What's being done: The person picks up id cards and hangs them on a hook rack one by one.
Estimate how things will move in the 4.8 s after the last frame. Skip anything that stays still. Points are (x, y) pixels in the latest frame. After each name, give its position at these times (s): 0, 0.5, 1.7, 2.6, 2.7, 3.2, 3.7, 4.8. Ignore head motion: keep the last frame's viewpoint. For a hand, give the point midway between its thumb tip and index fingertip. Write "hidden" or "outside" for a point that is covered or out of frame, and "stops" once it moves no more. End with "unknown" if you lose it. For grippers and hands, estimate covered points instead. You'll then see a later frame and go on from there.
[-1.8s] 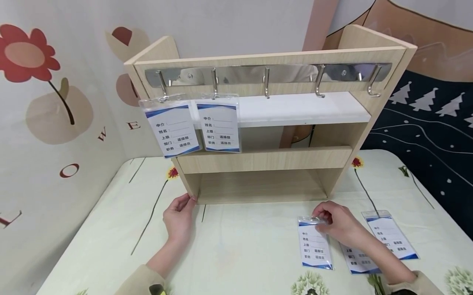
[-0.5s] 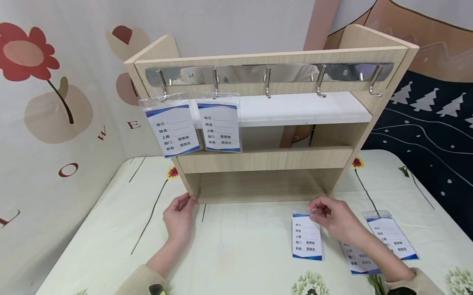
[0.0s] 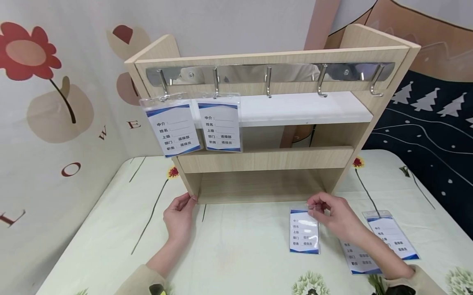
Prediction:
blue and white ID card in clear sleeve: (305, 229) (301, 225) (296, 194) (284, 168) (283, 166) (275, 154) (269, 140) (266, 124)
right hand: (303, 210) (300, 207) (299, 180) (293, 151) (293, 149) (287, 137) (279, 119) (273, 95)

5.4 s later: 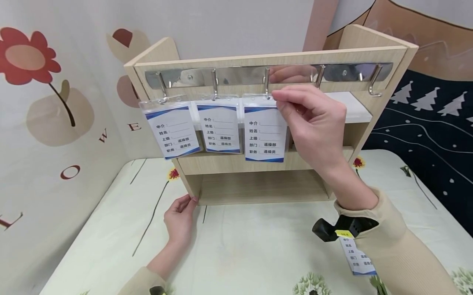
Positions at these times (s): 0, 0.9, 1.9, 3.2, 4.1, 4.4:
blue and white ID card in clear sleeve: (356, 254) (356, 254) (356, 254) (356, 254) (356, 254) (371, 251)
right hand: (271, 98) (270, 95) (281, 122) (320, 204) (345, 223) (345, 225)

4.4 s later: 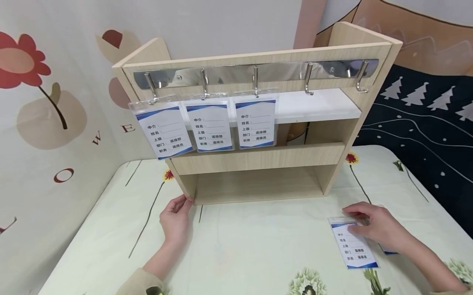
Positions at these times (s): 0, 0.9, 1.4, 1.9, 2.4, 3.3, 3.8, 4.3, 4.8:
blue and white ID card in clear sleeve: (353, 243) (350, 243) (350, 245) (351, 249) (341, 236) (317, 210) (314, 197) (313, 185) (309, 178)
right hand: (339, 221) (338, 225) (339, 224) (339, 227) (333, 213) (320, 191) (319, 180) (319, 167) (316, 160)

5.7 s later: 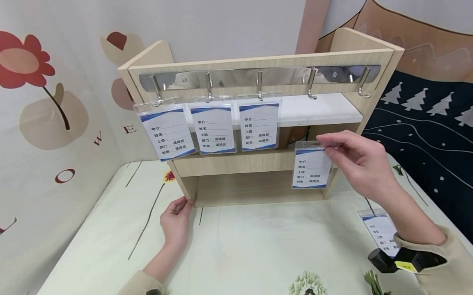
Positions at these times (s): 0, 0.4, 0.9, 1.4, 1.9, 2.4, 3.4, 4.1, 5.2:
blue and white ID card in clear sleeve: (312, 166) (310, 156) (308, 152) (304, 150) (305, 150) (304, 149) (302, 138) (306, 125) (305, 130)
right hand: (318, 145) (320, 138) (318, 136) (316, 134) (316, 134) (315, 132) (312, 119) (322, 103) (315, 98)

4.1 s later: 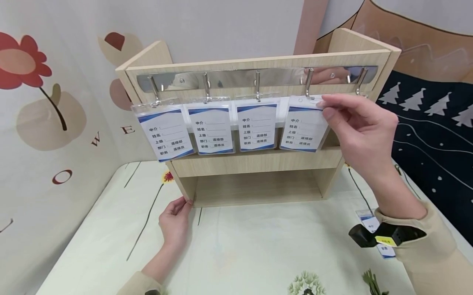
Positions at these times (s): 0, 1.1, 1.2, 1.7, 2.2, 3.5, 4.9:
blue and white ID card in clear sleeve: (305, 125) (303, 130) (303, 129) (295, 124) (303, 122) stops
blue and white ID card in clear sleeve: (370, 223) (370, 223) (370, 223) (370, 223) (370, 223) (370, 223) (384, 235)
right hand: (320, 103) (313, 99) (313, 98) (316, 107) (333, 146) (368, 199) (372, 213)

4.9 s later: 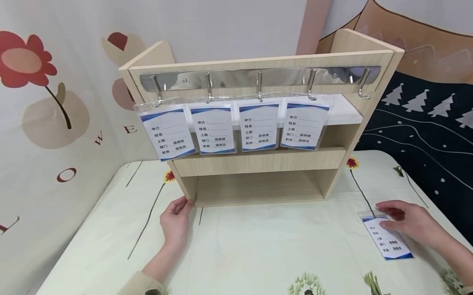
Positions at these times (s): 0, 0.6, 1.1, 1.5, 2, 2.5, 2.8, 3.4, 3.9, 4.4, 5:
blue and white ID card in clear sleeve: (386, 236) (386, 237) (386, 238) (382, 236) (377, 236) (378, 237) (377, 237) (368, 225) (365, 215) (358, 209) (344, 200)
right hand: (374, 214) (373, 214) (373, 215) (372, 216) (372, 219) (373, 218) (374, 216) (372, 201) (372, 192) (370, 187) (363, 182)

